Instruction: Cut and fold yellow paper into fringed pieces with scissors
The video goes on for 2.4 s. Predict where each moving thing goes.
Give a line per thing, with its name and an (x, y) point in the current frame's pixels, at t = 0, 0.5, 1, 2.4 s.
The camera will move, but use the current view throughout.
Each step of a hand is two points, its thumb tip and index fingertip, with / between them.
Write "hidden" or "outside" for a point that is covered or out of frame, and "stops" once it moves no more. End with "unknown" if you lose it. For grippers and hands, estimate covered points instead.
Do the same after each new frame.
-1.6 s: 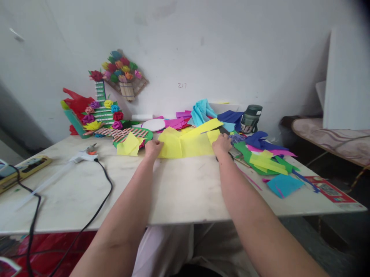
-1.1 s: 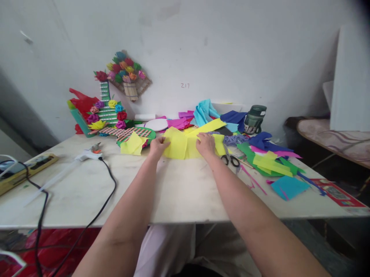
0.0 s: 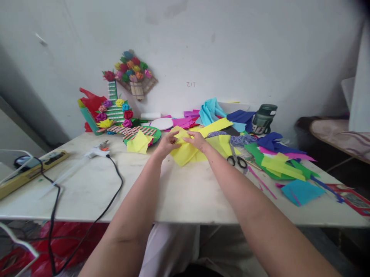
left hand: (183, 146)/(180, 132) (182, 147)/(178, 148) (180, 146)/(174, 149) (172, 149)/(168, 150)
right hand: (183, 138)/(184, 138) (182, 141)/(190, 142) (188, 136)/(189, 136) (171, 158)/(172, 146)

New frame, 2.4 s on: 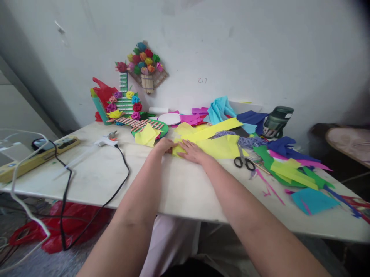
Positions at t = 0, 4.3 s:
right hand: (177, 153)/(179, 142) (189, 150)/(188, 143)

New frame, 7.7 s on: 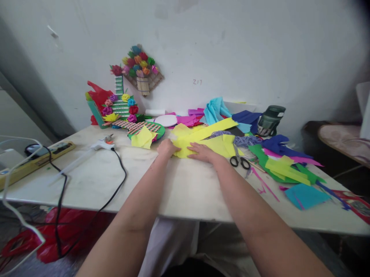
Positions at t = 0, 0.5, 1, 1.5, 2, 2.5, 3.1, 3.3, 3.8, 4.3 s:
left hand: (180, 150)/(172, 144) (177, 148)/(175, 143) (177, 148)/(172, 145) (176, 148)/(174, 143) (179, 149)/(177, 144) (180, 144)/(178, 147) (182, 150)/(176, 148) (179, 149)/(178, 146) (182, 149)/(182, 148) (182, 150)/(179, 147)

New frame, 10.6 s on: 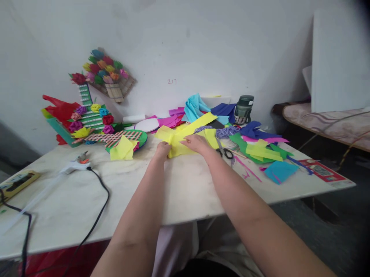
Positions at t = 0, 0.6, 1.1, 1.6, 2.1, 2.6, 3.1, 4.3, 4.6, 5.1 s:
wide yellow paper strip: (191, 144) (193, 141) (194, 141) (186, 138) (183, 138) (184, 135) (179, 138) stops
black-handled scissors: (223, 150) (222, 153) (231, 143) (197, 133) (201, 137) (204, 121) (187, 142) (185, 148) stops
left hand: (173, 147)/(172, 146) (174, 145)/(174, 143) (174, 145)/(176, 142) (171, 142)/(172, 137) (168, 142)/(169, 137) stops
right hand: (181, 142)/(184, 139) (221, 151)/(221, 147) (230, 144)/(231, 140) (192, 133)/(195, 136) (202, 141)/(207, 137) (205, 126)/(208, 121) (182, 142)/(186, 146) (184, 145)/(184, 153) stops

